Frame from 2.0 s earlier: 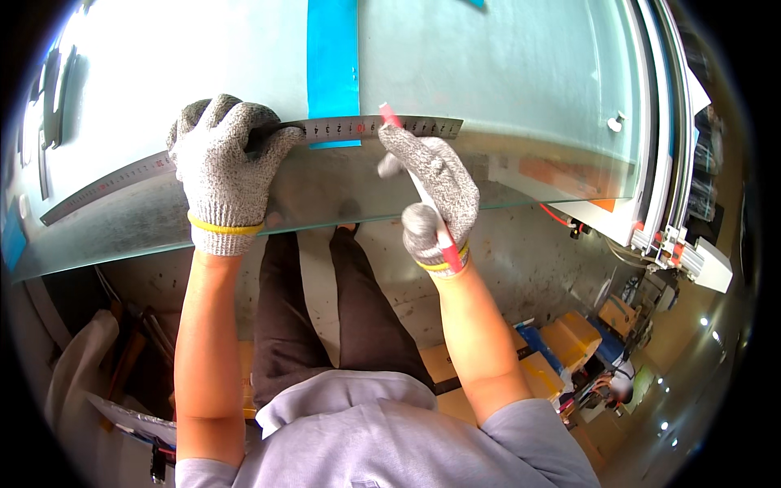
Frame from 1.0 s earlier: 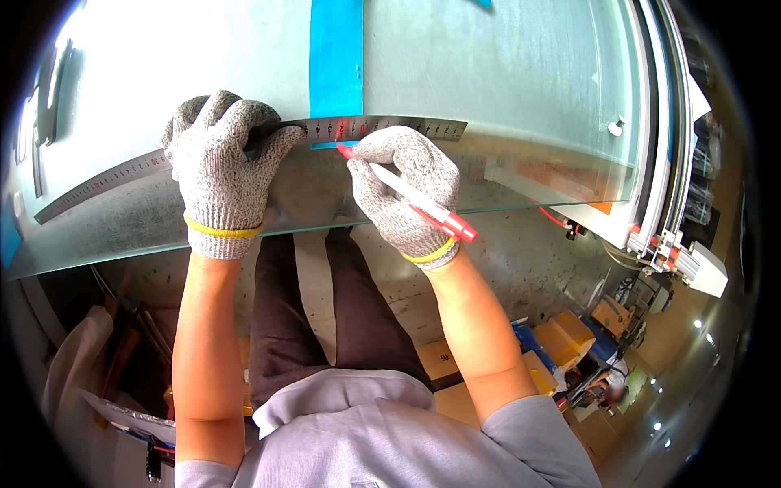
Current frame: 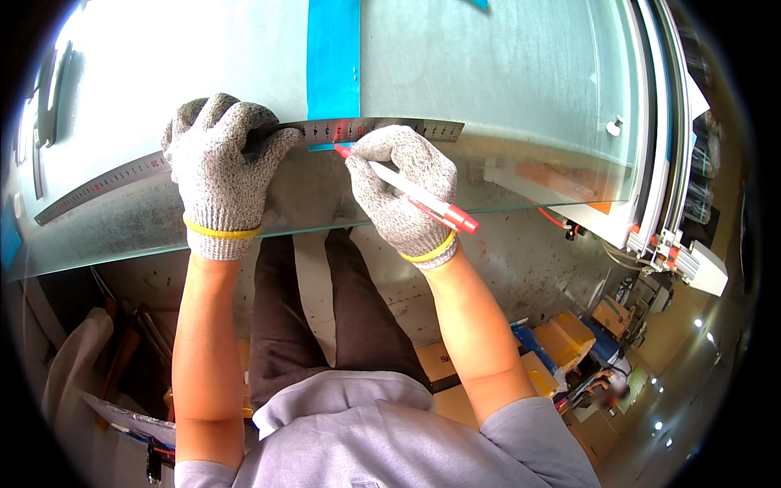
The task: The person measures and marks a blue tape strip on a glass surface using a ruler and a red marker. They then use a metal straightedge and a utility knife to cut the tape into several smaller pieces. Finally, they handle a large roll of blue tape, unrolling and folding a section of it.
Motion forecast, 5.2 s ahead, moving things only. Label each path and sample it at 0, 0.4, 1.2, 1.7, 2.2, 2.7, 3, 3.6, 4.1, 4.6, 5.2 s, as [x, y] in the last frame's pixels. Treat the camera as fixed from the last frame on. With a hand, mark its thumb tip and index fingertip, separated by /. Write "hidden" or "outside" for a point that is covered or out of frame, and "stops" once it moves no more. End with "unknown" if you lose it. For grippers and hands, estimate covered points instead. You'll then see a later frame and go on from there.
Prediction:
steel ruler: [260, 135] [259, 135] [260, 136] [260, 137] [257, 138] [162, 120] [87, 113] [88, 189] [85, 213] [108, 194] [126, 207]
red and white marker: [406, 187] [413, 184] [390, 191] [392, 188] [452, 190] [350, 177] [375, 229] hidden hidden hidden outside
wide blue tape strip with white backing: [333, 59] [333, 59] [333, 59] [333, 59] [333, 59] outside [348, 38] hidden outside hidden outside
left hand: [287, 133]/[264, 127] [288, 134]/[266, 127] [289, 134]/[266, 128] [287, 133]/[266, 128] [283, 132]/[262, 128] [138, 91]/[134, 101] [69, 83]/[68, 101] [100, 150]/[96, 163] [103, 175]/[101, 181] [163, 147]/[165, 115] [174, 165]/[172, 145]
right hand: [350, 163]/[362, 157] [351, 167]/[367, 159] [332, 170]/[344, 160] [332, 167]/[345, 158] [407, 132]/[403, 108] [319, 185]/[346, 104] [365, 218]/[361, 197] unknown

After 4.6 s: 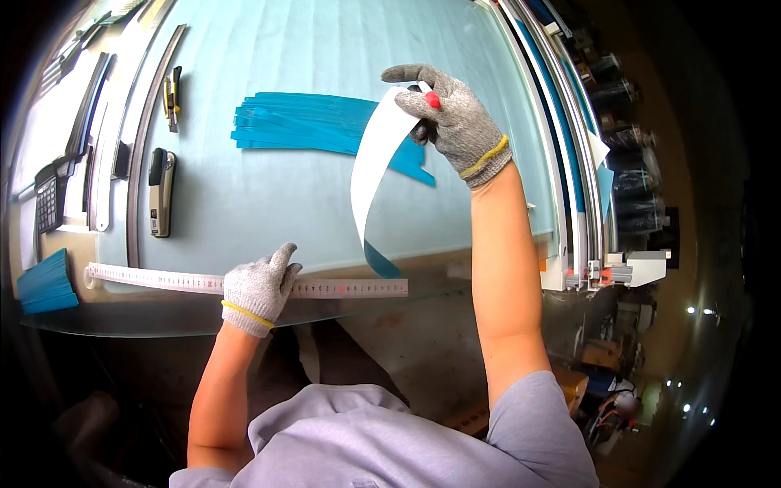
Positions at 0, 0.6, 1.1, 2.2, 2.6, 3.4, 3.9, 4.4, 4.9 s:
steel ruler: [244, 287] [246, 297] [238, 287] [251, 296] [246, 284] [157, 222] [297, 271] [429, 255] [418, 289]
red and white marker: [428, 94] [407, 155] [400, 312] [427, 301] [377, 287] [388, 273] [388, 286] [460, 283] [447, 292]
wide blue tape strip with white backing: [369, 171] [368, 185] [368, 208] [399, 214] [370, 190] [381, 183] [381, 183] [343, 164] [335, 161]
left hand: [295, 266]/[289, 248] [286, 276]/[279, 264] [261, 261]/[258, 249] [241, 273]/[242, 258] [246, 274]/[240, 246] unknown
right hand: [396, 95]/[387, 81] [400, 147]/[400, 142] [392, 301]/[388, 290] [409, 289]/[417, 274] [369, 286]/[371, 264] [358, 274]/[386, 243] [360, 289]/[367, 254] [441, 284]/[452, 262] [433, 299]/[436, 281]

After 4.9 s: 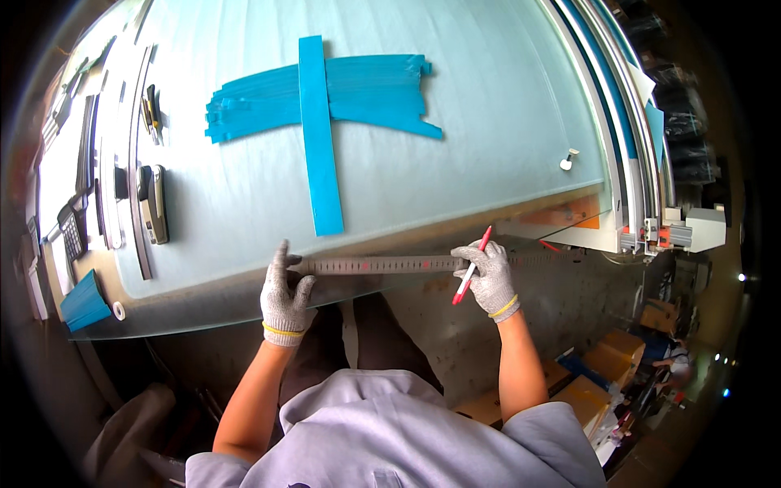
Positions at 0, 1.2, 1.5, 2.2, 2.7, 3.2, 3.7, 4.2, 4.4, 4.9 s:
steel ruler: [433, 264] [447, 209] [447, 210] [444, 207] stops
red and white marker: [472, 265] [478, 206] [478, 205] [483, 197] [408, 252] [365, 250] [364, 249] [366, 248] [379, 245] [382, 245]
wide blue tape strip with white backing: [317, 132] [321, 153] [321, 156] stops
left hand: [311, 280]/[287, 245] [313, 218]/[314, 214] [312, 218]/[313, 217] [314, 219]/[314, 215] [313, 218]/[314, 213] [313, 222]/[314, 213] [317, 218]/[314, 214] [313, 219]/[313, 213] stops
right hand: [457, 273]/[458, 253] [455, 211]/[467, 197] [458, 211]/[467, 195] [459, 202]/[474, 175] [389, 236]/[381, 228] [339, 242]/[338, 232] [338, 243]/[337, 234] [340, 241]/[341, 234] [348, 237]/[350, 231] [353, 237]/[354, 230]

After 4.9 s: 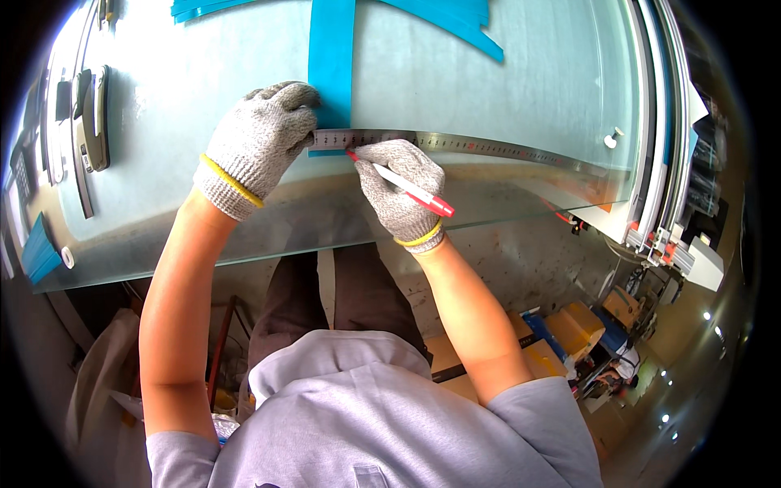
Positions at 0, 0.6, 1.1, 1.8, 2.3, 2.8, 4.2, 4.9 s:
steel ruler: [488, 148] [489, 147] [490, 146] [503, 154] [350, 221] [143, 19] hidden hidden
red and white marker: [400, 182] [399, 182] [400, 180] [418, 175] [398, 216] [355, 171] [415, 189] [333, 13]
wide blue tape strip with white backing: [331, 46] [331, 46] [331, 46] [331, 46] [331, 46] [331, 10] outside [377, 181]
left hand: [300, 134]/[303, 125] [300, 134]/[302, 124] [300, 133]/[302, 123] [302, 133]/[303, 123] [280, 227]/[282, 211] [167, 197]/[165, 203] [278, 76]/[310, 1] [286, 212]/[354, 70]
right hand: [360, 163]/[365, 155] [359, 164]/[364, 159] [359, 161]/[364, 156] [399, 149]/[410, 131] [375, 207]/[380, 198] [329, 177]/[333, 139] [405, 191]/[412, 166] [490, 246]/[478, 244]

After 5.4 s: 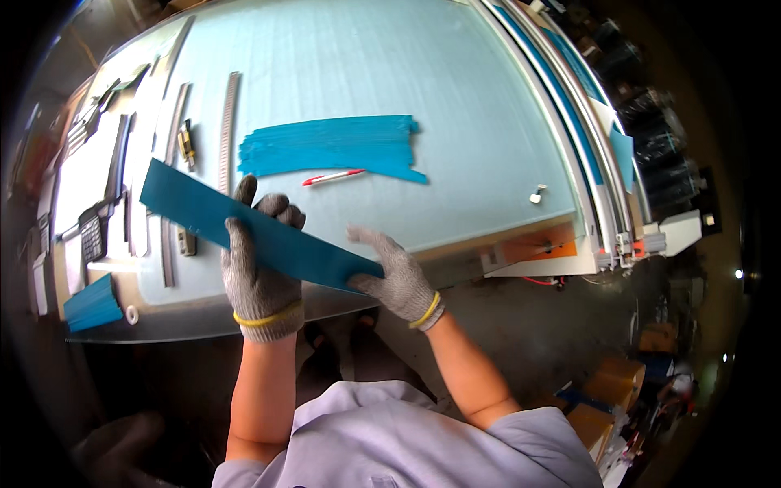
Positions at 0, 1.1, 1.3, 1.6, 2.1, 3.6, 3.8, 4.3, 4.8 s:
wide blue tape strip with white backing: [262, 238] [342, 245] [316, 274] [319, 264] [461, 188] [458, 182] stops
yellow and black utility knife: [187, 144] [187, 144] [187, 144] [187, 144] [187, 144] [206, 126] [332, 169] [502, 212] [540, 188]
dark metal straightedge: [167, 165] [167, 165] [167, 165] [167, 165] [167, 165] [167, 162] [165, 167] [201, 239] [457, 190]
left hand: [234, 221]/[258, 184] [331, 311]/[331, 302] [318, 290]/[321, 284] [322, 279]/[325, 271] [236, 274]/[237, 267] [174, 261]/[165, 258] [165, 259]/[163, 258] [191, 202]/[186, 198] [381, 209]/[383, 201]
right hand: [353, 278]/[355, 237] [349, 307]/[350, 309] [371, 322]/[371, 319] [396, 299]/[394, 290] [474, 232]/[476, 225] [210, 137]/[218, 124] [331, 174]/[344, 162] [503, 218]/[513, 211] [535, 199]/[558, 174]

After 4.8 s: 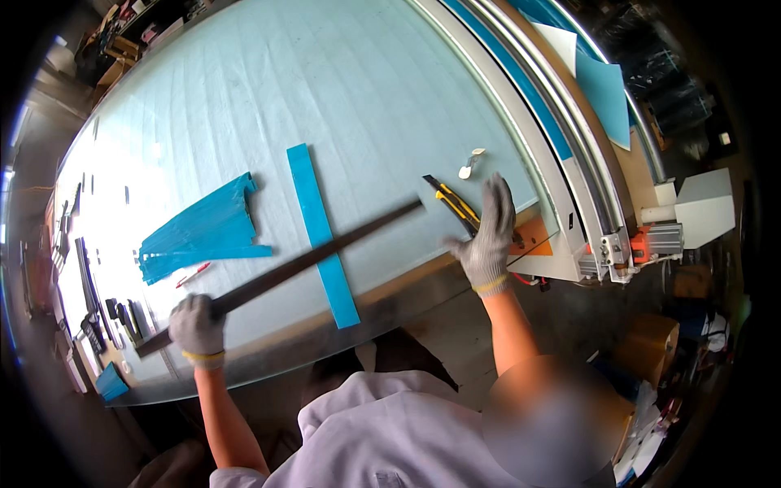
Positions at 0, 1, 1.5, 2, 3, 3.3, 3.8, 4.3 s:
wide blue tape strip with white backing: [321, 234] [335, 220] [328, 227] stops
dark metal straightedge: [281, 273] [347, 214] [335, 221] stops
left hand: [220, 306]/[212, 304] [315, 201]/[312, 178] [310, 198]/[311, 177] [306, 190]/[306, 175] [305, 194]/[307, 178] [305, 193]/[305, 182] [305, 194]/[307, 178] [303, 193]/[309, 170]
right hand: [437, 232]/[474, 183] [377, 330]/[396, 308] [364, 345]/[383, 319] [366, 354]/[378, 328] [369, 350]/[376, 323] stops

